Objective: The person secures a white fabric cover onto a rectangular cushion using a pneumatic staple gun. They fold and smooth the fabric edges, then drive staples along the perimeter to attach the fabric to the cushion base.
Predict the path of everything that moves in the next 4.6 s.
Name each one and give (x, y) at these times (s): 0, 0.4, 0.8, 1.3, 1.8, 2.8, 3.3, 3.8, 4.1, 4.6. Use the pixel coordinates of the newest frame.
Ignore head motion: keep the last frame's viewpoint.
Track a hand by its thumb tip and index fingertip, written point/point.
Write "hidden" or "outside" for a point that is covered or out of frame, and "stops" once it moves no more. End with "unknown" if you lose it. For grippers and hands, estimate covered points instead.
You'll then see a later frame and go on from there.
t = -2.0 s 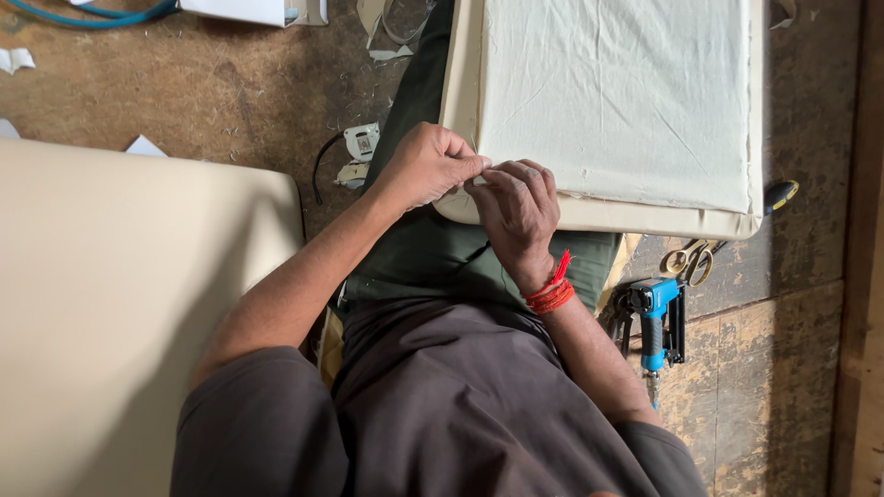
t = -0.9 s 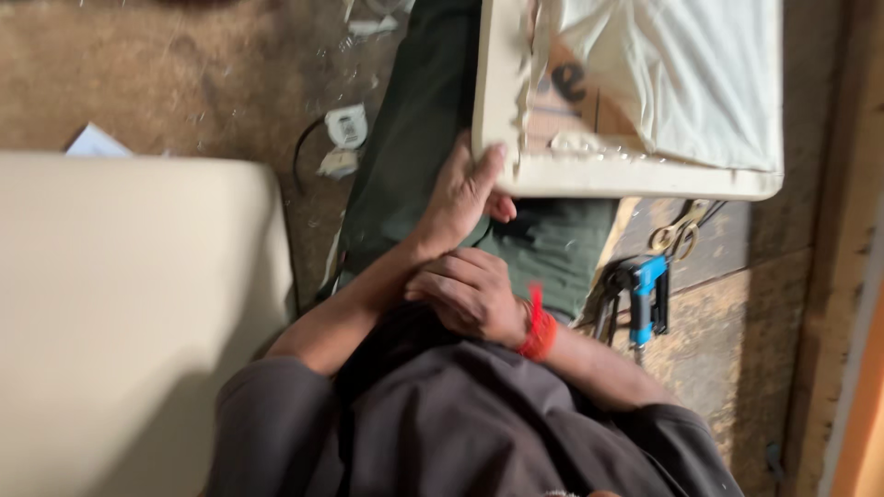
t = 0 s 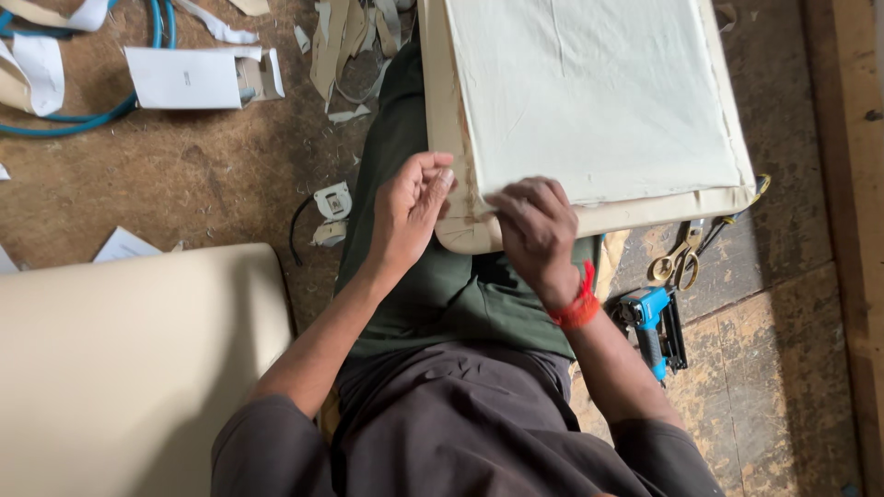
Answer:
cream rectangular cushion: (587, 108) (583, 136) (585, 142) (587, 144) (588, 150) (575, 148) (579, 152) (574, 124) (575, 127) (579, 131)
white fabric cover: (594, 97) (592, 123) (594, 130) (597, 132) (594, 139) (587, 140) (594, 143) (593, 115) (593, 119) (595, 122)
left hand: (450, 174)/(453, 164) (462, 198)/(456, 205) (463, 220)/(450, 207) (474, 217)/(468, 212) (481, 212)/(469, 220) (451, 227)/(464, 222) (454, 218)/(477, 222) (458, 207)/(447, 191) (463, 207)/(463, 194) (458, 214)/(473, 201)
right hand: (499, 205)/(493, 191) (476, 232)/(481, 216) (478, 228)/(480, 215) (485, 221)/(513, 189) (480, 227)/(501, 198) (483, 232)/(482, 227) (446, 290)/(447, 297) (480, 215)/(488, 193) stops

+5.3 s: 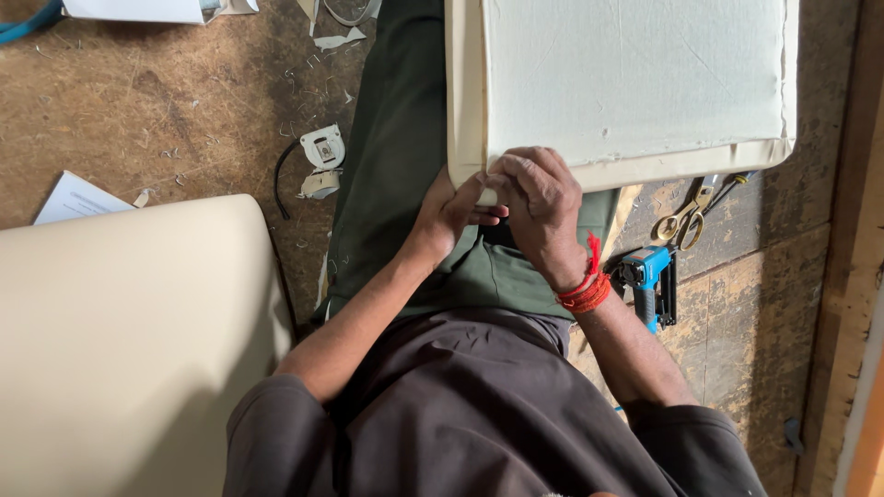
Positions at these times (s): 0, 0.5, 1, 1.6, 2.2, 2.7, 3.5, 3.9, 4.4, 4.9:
cream rectangular cushion: (622, 86) (626, 89) (624, 102) (575, 68) (579, 74) outside (549, 112) (573, 115) (585, 119) (609, 84)
white fabric cover: (635, 76) (639, 83) (633, 93) (574, 58) (569, 68) outside (546, 106) (564, 109) (572, 112) (591, 75)
blue pneumatic staple gun: (649, 279) (649, 279) (649, 279) (651, 275) (675, 281) stops
left hand: (478, 170)/(491, 165) (484, 165)/(495, 189) (481, 169)/(477, 167) (491, 202)/(494, 190) (590, 230)/(590, 218) (537, 223)/(538, 218) (555, 236)/(549, 235) (560, 228)/(561, 221) (542, 227)/(521, 248) (607, 195)/(571, 197)
right hand: (498, 172)/(499, 164) (495, 186)/(487, 174) (512, 227)/(514, 207) (623, 287)/(663, 268) (661, 204)/(638, 176) (572, 219)/(572, 186) (609, 233)/(615, 210) (595, 232)/(591, 216) (592, 225)/(588, 220) (618, 203)/(624, 194)

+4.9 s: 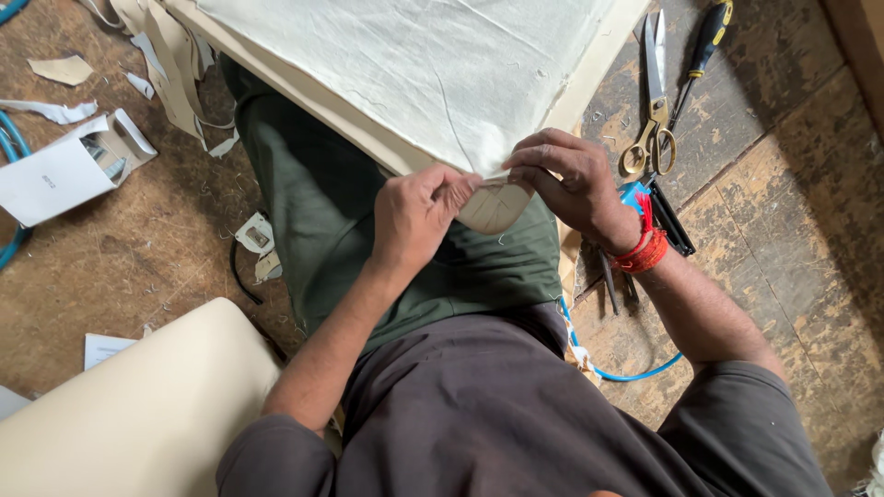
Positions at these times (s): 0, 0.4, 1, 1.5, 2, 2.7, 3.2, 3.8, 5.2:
cream rectangular cushion: (435, 69) (427, 40) (427, 47) (429, 50) (427, 53) (423, 22) (427, 67) (432, 88) (448, 90)
white fabric cover: (435, 62) (427, 29) (427, 36) (429, 42) (427, 42) (424, 13) (420, 60) (430, 81) (448, 82)
left hand: (480, 175)/(464, 186) (478, 159)/(490, 162) (470, 160)/(475, 162) (473, 160)/(471, 158) (476, 184)/(450, 172) (482, 198)/(481, 173) (475, 206)/(483, 198) (477, 211)/(482, 203) (483, 183)/(487, 209)
right hand: (513, 172)/(512, 162) (524, 148)/(520, 143) (510, 164)/(510, 153) (511, 167)/(512, 156) (499, 171)/(502, 154) (496, 181)/(495, 172) (516, 181)/(518, 179) (490, 195)/(496, 213) (494, 203)/(496, 181)

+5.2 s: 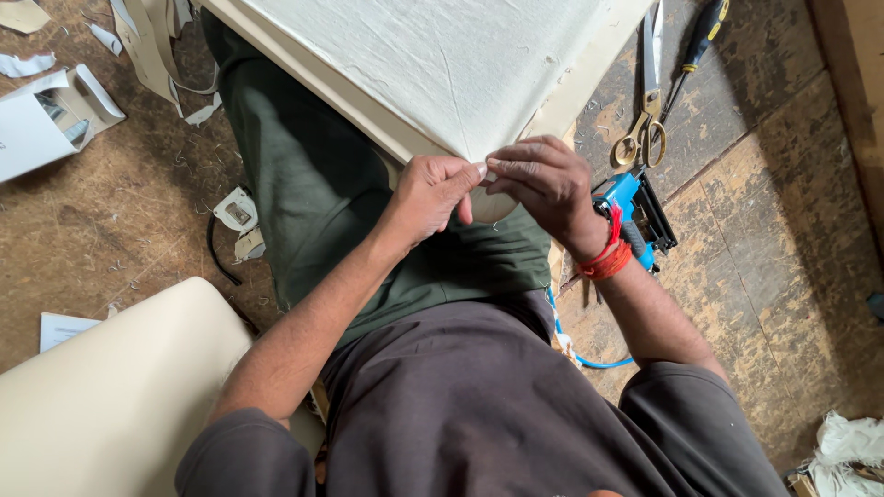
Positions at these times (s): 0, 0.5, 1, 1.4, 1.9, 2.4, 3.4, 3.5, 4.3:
cream rectangular cushion: (449, 66) (445, 70) (458, 47) (466, 83) (468, 90) (459, 103) (466, 100) (470, 99) (473, 106)
white fabric cover: (449, 58) (445, 64) (448, 39) (458, 76) (467, 83) (458, 96) (465, 93) (469, 92) (475, 99)
blue pneumatic staple gun: (631, 208) (631, 208) (631, 208) (631, 208) (631, 208) (631, 208) (586, 240) (581, 235) (567, 214)
left hand: (480, 167)/(483, 194) (482, 162)/(487, 192) (462, 186)/(446, 227) (464, 183)/(487, 189) (483, 182)/(502, 195) (475, 195)/(487, 201) (485, 200)/(493, 209) (488, 205)/(493, 212) (491, 212)/(500, 215)
right hand: (491, 187)/(494, 165) (492, 176)/(493, 165) (491, 169)/(494, 166) (493, 182)/(495, 183) (504, 210)/(492, 202) (530, 233)/(543, 213) (580, 295)/(589, 245) (567, 291)/(579, 250) (573, 277)/(575, 234)

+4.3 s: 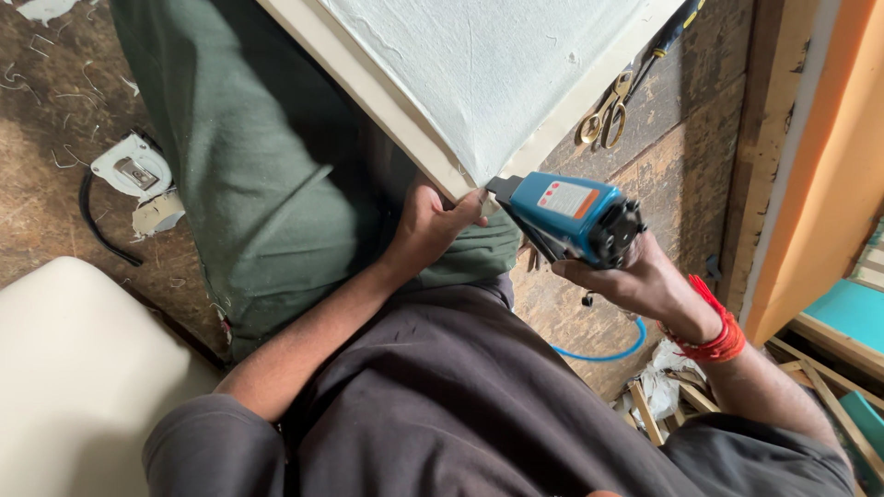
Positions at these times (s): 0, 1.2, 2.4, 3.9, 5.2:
cream rectangular cushion: (472, 66) (476, 73) (367, 14) outside outside
white fabric cover: (477, 58) (479, 68) (369, 10) outside outside
blue pneumatic staple gun: (569, 214) (564, 218) (562, 236) (619, 228) (619, 228)
left hand: (482, 197)/(486, 198) (484, 195)/(492, 188) (334, 269)/(336, 262) (584, 159)/(611, 75) (584, 183)/(595, 142)
right hand: (565, 277)/(564, 229) (561, 277)/(555, 224) (539, 259)/(563, 223) (601, 139)/(634, 103) (600, 157)/(605, 141)

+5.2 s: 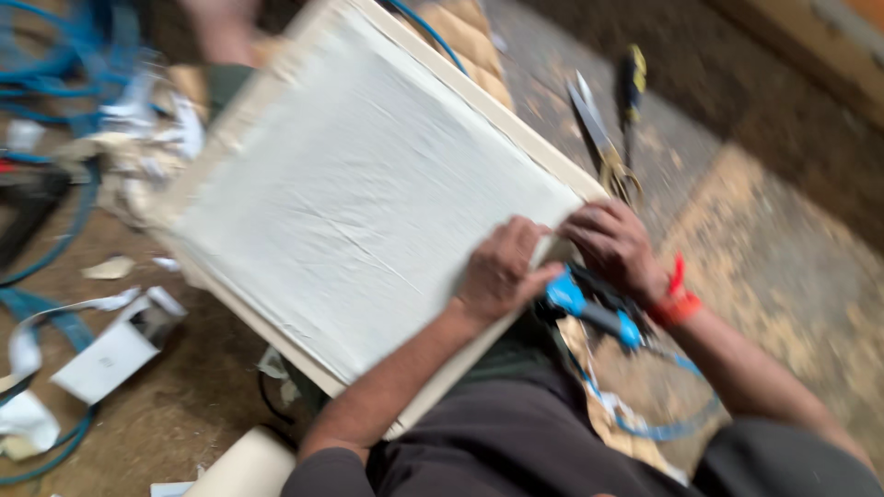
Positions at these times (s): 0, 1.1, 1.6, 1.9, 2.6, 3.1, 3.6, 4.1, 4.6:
cream rectangular cushion: (366, 214) (352, 202) (352, 214) (355, 212) (372, 223) (377, 234) (385, 240) (383, 245) (379, 239)
white fabric cover: (366, 214) (352, 202) (352, 214) (355, 212) (372, 223) (377, 234) (385, 240) (383, 245) (379, 239)
blue pneumatic staple gun: (583, 304) (583, 304) (583, 304) (583, 304) (583, 296) (648, 301) (624, 278) (611, 263) (609, 274)
left hand: (557, 269)/(542, 236) (535, 259)/(541, 255) (551, 266)/(548, 264) (550, 262)/(545, 258) (557, 265)/(561, 257) (560, 279)/(564, 271) (559, 280)/(565, 268) (559, 277)/(558, 276) (539, 278)/(541, 272)
right hand: (572, 240)/(562, 228) (512, 173)/(513, 122) (567, 243)/(557, 181) (593, 232)/(605, 195) (587, 332)/(593, 276) (638, 359)/(650, 347) (623, 349)/(626, 332) (616, 335)/(620, 316) (611, 346)/(614, 316)

